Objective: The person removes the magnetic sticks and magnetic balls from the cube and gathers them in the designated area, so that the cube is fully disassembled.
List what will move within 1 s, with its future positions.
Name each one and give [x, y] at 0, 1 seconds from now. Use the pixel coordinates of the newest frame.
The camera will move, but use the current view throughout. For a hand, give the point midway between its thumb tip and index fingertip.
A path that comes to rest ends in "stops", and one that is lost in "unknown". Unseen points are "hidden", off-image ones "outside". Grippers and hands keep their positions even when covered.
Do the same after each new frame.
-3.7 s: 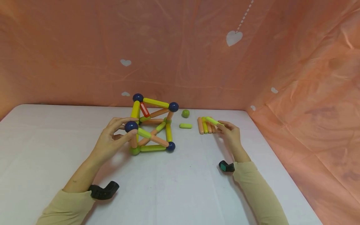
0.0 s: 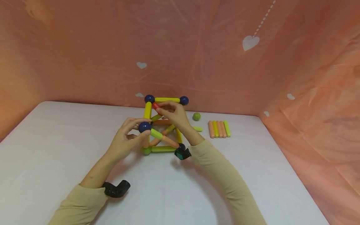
short red magnetic stick: [157, 109] [169, 118]
right hand: [155, 107] [165, 117]

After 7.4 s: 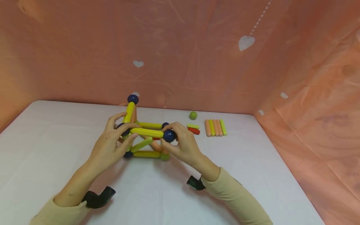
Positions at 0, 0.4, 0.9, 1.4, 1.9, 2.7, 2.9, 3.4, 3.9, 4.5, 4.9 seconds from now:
dark blue magnetic ball: [169, 136] [171, 135] [173, 136] [173, 136] [177, 134] [187, 123] [182, 120] [177, 112] stops
right hand: [161, 136] [161, 136] [161, 137] [162, 137] [165, 137] [177, 121] [177, 118] [174, 112] [174, 111] [172, 116] [165, 133]

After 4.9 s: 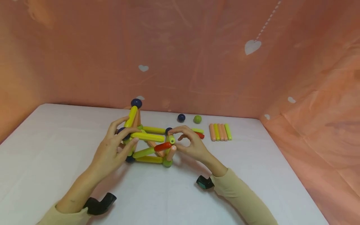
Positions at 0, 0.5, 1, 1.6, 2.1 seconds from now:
short light-green magnetic stick: [172, 139] [176, 128] [196, 132] [198, 137] hidden
right hand: [169, 138] [173, 133] [195, 134] [199, 138] [181, 133]

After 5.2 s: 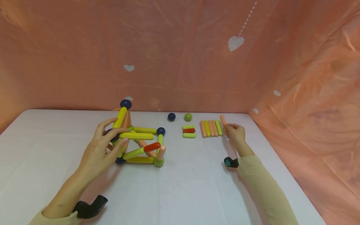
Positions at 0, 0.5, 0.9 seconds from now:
right hand: [224, 125] [221, 126] [193, 132]

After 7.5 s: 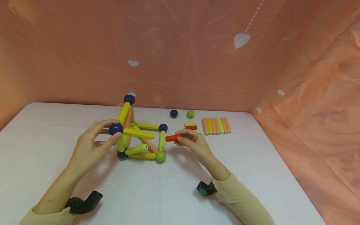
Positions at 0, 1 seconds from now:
short red magnetic stick: [173, 138] [193, 136]
right hand: [175, 137] [195, 136]

